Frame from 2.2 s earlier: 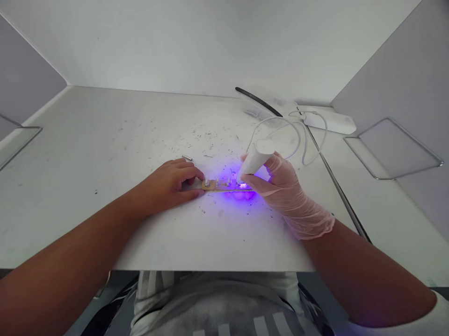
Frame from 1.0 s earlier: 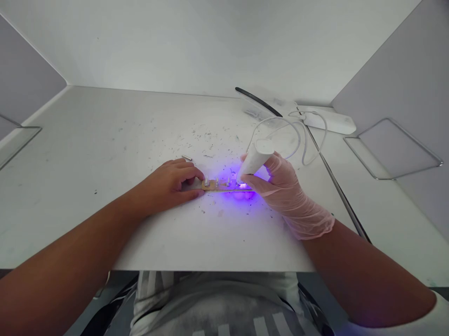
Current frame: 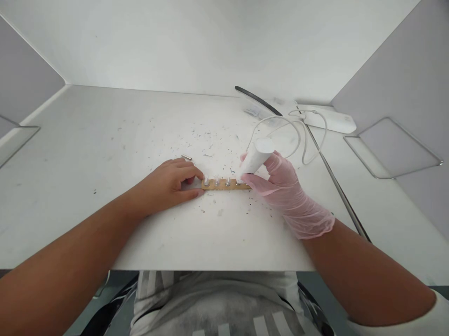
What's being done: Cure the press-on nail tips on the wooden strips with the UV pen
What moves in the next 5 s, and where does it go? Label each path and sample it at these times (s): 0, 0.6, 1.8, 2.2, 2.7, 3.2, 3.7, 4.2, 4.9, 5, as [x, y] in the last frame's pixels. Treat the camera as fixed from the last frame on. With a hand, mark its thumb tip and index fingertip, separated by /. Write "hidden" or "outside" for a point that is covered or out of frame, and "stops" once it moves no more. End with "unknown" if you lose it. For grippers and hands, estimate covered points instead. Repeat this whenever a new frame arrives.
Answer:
left hand: [201, 189]/[201, 184] [202, 189]/[202, 185] [209, 189]/[209, 185] [209, 190]/[210, 183] [211, 190]/[211, 183] [198, 189]/[202, 184] [188, 142]/[198, 146] [194, 152]/[205, 156] [197, 155]/[206, 158] [197, 156]/[206, 158]

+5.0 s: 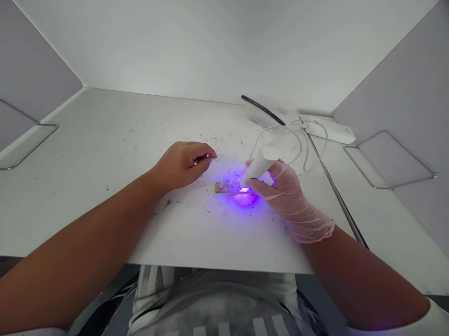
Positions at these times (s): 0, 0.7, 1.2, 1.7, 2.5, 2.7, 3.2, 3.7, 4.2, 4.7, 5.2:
left hand: [205, 159]/[213, 162] [206, 163]/[211, 166] [206, 166]/[210, 168] [206, 166]/[211, 168] [209, 173]/[191, 177] [208, 176]/[194, 179] [202, 177]/[205, 179] stops

